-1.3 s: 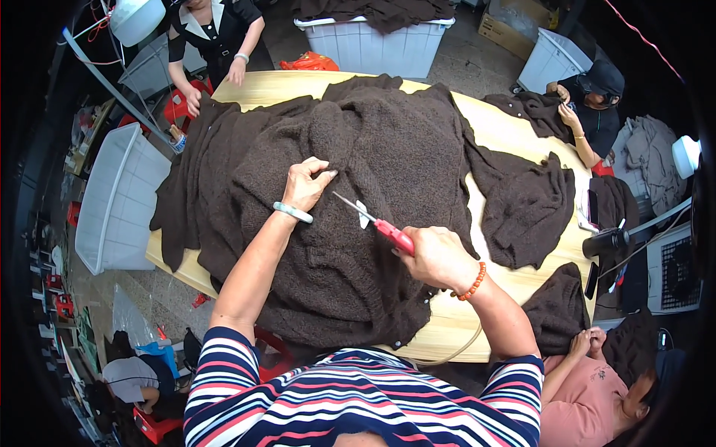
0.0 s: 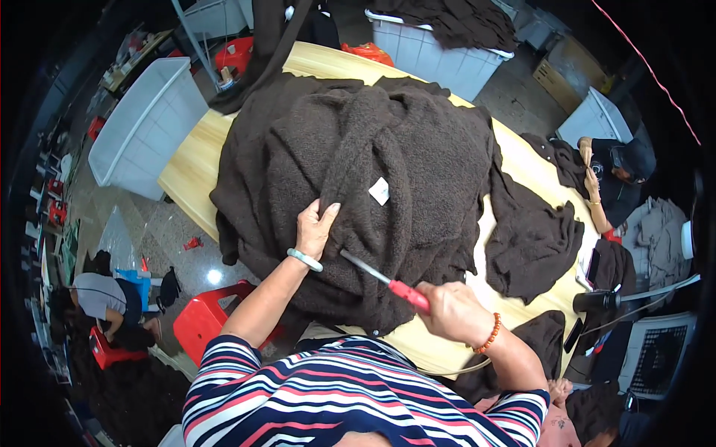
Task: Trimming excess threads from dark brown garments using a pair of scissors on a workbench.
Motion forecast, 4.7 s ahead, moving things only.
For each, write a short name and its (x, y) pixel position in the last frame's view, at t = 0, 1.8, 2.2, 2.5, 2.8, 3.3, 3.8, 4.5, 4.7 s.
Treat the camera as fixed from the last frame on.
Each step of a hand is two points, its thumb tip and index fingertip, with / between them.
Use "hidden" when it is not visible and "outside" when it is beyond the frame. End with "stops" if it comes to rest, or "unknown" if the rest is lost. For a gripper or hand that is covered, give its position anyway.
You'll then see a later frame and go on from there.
red-handled tool with long metal tip and hose: (401, 289) (443, 269) (411, 224) (404, 211) (419, 220) (490, 254) (503, 297) (521, 291) (520, 297)
dark brown knit cardigan: (375, 199) (318, 190) (152, 149) (145, 127) (211, 125) (220, 91) stops
left hand: (334, 203)/(338, 198) (252, 240)/(256, 215) (56, 90)/(59, 88) (101, 47)/(101, 47) (208, 49)/(195, 47) (402, 277)/(438, 249) (391, 142)/(390, 132) (444, 277)/(453, 262) (364, 243)/(355, 214)
right hand: (419, 300)/(426, 296) (448, 293)/(446, 285) (413, 242)/(408, 234) (398, 228)/(397, 224) (405, 231)/(406, 229) (471, 261)/(469, 259) (492, 304)/(489, 301) (504, 299)/(501, 295) (504, 304)/(503, 300)

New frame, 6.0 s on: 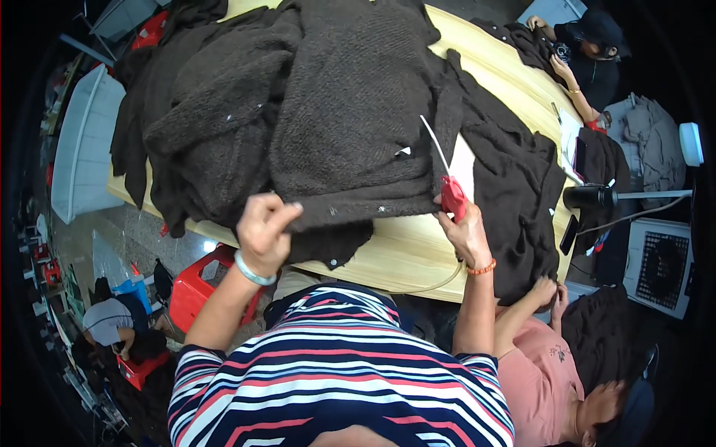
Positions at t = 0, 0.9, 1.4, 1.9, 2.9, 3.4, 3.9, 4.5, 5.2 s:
red-handled tool with long metal tip and hose: (451, 186) (329, 147) (341, 126) (348, 158) (394, 211) (369, 196) (453, 161) (351, 45) (480, 182)
dark brown knit cardigan: (336, 123) (328, 90) (334, 87) (329, 95) (324, 104) (322, 103) (334, 115) (324, 116) (344, 127)
left hand: (278, 224)/(294, 205) (263, 68)/(257, 57) (263, 76)/(274, 77) (260, 88)/(271, 88) (309, 148)/(313, 148) (282, 120)/(282, 117) (381, 297)/(382, 278) (395, 205)/(397, 195) (270, 210)/(294, 188)
right hand: (439, 212)/(440, 198) (330, 173)/(346, 167) (336, 154)/(351, 148) (353, 184)/(369, 179) (403, 233)/(413, 225) (382, 220)/(395, 214) (443, 191)/(446, 184) (339, 91)/(374, 73) (464, 199)/(469, 193)

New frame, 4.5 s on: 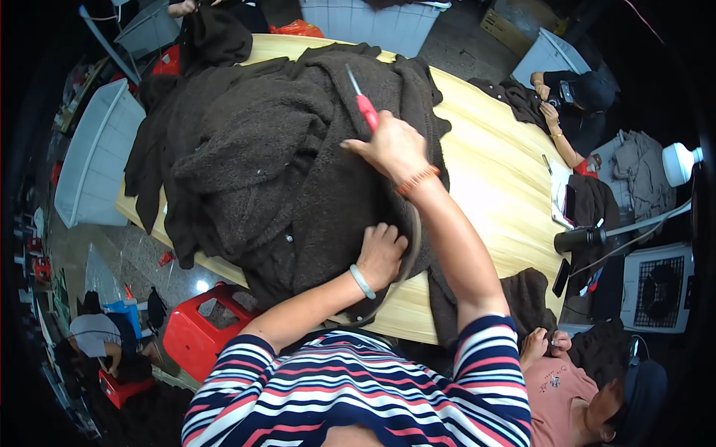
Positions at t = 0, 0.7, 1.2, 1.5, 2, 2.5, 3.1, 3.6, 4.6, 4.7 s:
red-handled tool with long metal tip and hose: (365, 105) (474, 232) (458, 249) (420, 262) (455, 194) (423, 209) (429, 186) (421, 176) (372, 323) (384, 321)
dark brown knit cardigan: (330, 168) (357, 176) (360, 180) (369, 187) (385, 181) (371, 173) (369, 170) (369, 168) (364, 171) (373, 174)
left hand: (396, 253)/(399, 244) (283, 251)/(308, 232) (409, 216)/(408, 184) (380, 186)/(378, 182) (353, 173)/(352, 173) (337, 167)/(331, 160) (386, 130)/(383, 129) (385, 130)/(382, 131) (374, 267)/(399, 253) (400, 279)/(425, 265)
right hand: (352, 147)/(383, 132) (460, 247)/(463, 242) (448, 265)/(452, 263) (422, 280)/(429, 276) (445, 211)/(453, 215) (421, 232)/(430, 230) (428, 203)/(436, 207) (421, 193)/(429, 196) (385, 332)/(387, 322) (386, 328)/(387, 316)

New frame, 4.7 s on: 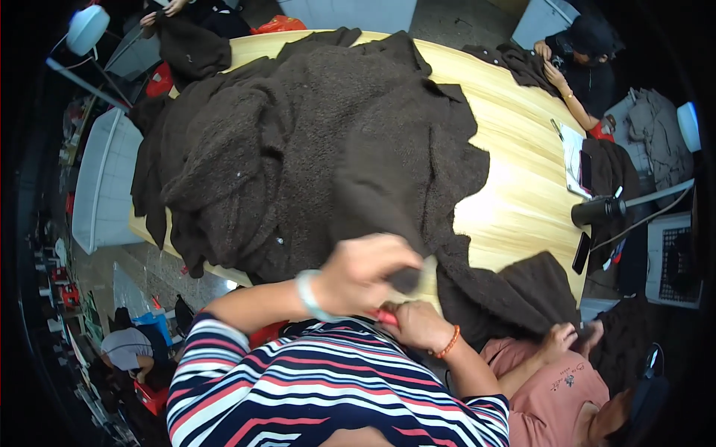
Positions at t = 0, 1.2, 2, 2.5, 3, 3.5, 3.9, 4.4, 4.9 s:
red-handled tool with long metal tip and hose: (385, 316) (469, 223) (451, 230) (441, 217) (426, 198) (404, 189) (354, 195) (305, 231) (281, 242)
dark brown knit cardigan: (341, 170) (297, 161) (320, 162) (292, 130) (291, 129) (280, 138) (289, 136) (276, 144) (263, 153)
left hand: (382, 279)/(408, 263) (201, 91)/(203, 81) (284, 220)/(294, 191) (192, 191)/(178, 171) (221, 138)/(219, 120) (249, 189)/(237, 168) (283, 141)/(285, 132) (265, 166)/(273, 150) (233, 195)/(231, 171)
right hand: (386, 323)/(388, 310) (463, 239)/(467, 238) (443, 245)/(449, 230) (436, 232)/(440, 217) (419, 216)/(424, 195) (399, 210)/(404, 185) (361, 219)/(364, 192) (317, 249)/(322, 228) (290, 262)/(293, 242)

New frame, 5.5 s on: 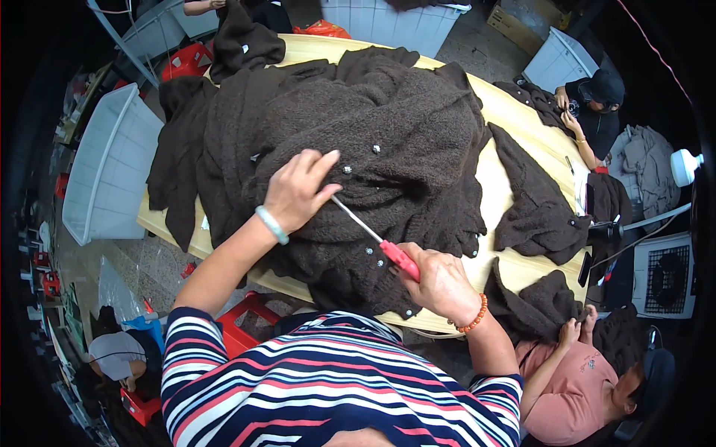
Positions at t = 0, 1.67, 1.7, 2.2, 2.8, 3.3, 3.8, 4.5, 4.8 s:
red-handled tool with long metal tip and hose: (390, 250) (412, 220) (413, 220) (395, 234) (382, 248) (366, 261) (438, 222) (463, 205) (382, 74)
dark brown knit cardigan: (364, 156) (366, 160) (366, 160) (360, 162) (359, 164) (356, 169) (345, 153) (381, 150) (363, 134)
left hand: (333, 186)/(334, 156) (351, 165)/(352, 149) (350, 169)/(351, 153) (339, 172)/(338, 164) (311, 182)/(315, 175) (293, 217)/(292, 190) (198, 97)/(205, 89) (402, 214)/(389, 198) (374, 196)/(378, 183)
right hand: (401, 273)/(400, 252) (416, 244)/(422, 235) (416, 244)/(422, 235) (405, 256)/(413, 248) (391, 274)/(397, 261) (382, 280)/(385, 267) (432, 245)/(436, 232) (460, 224)/(466, 223) (400, 111)/(402, 108)

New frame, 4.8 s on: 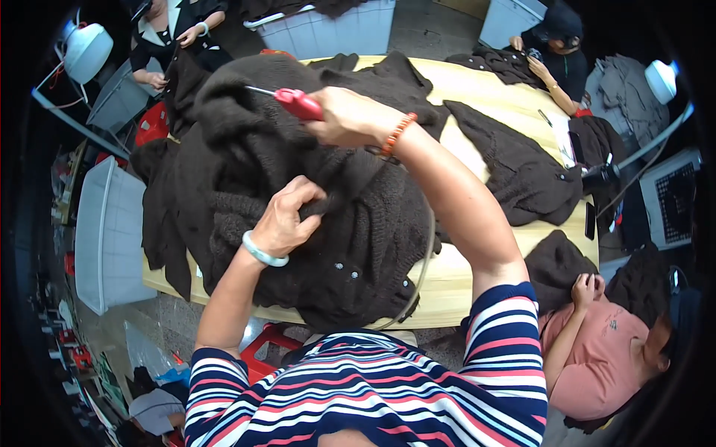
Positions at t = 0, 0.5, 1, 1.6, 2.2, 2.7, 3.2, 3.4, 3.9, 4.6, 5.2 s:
red-handled tool with long metal tip and hose: (289, 98) (449, 171) (466, 226) (448, 245) (441, 234) (441, 234) (432, 227) (441, 219) (439, 204) (448, 187) (437, 189)
dark brown knit cardigan: (285, 162) (301, 167) (320, 172) (329, 175) (334, 172) (337, 167) (329, 171) (335, 168) stops
left hand: (318, 215)/(319, 202) (354, 194)/(338, 179) (403, 225)/(374, 186) (371, 188)/(367, 178) (377, 198)/(371, 186) (381, 173)/(381, 170) (367, 179)/(368, 174) (378, 172)/(370, 155) (383, 163)/(372, 157) (396, 138)/(385, 129) (391, 139)/(390, 141)
right hand: (316, 127)/(321, 122) (443, 190)/(448, 193) (465, 242)/(469, 235) (455, 262)/(457, 256) (449, 250)/(452, 244) (453, 248)/(456, 242) (444, 243)/(449, 238) (452, 235)/(455, 232) (450, 219)/(455, 219) (454, 204)/(458, 203) (446, 207)/(449, 206)

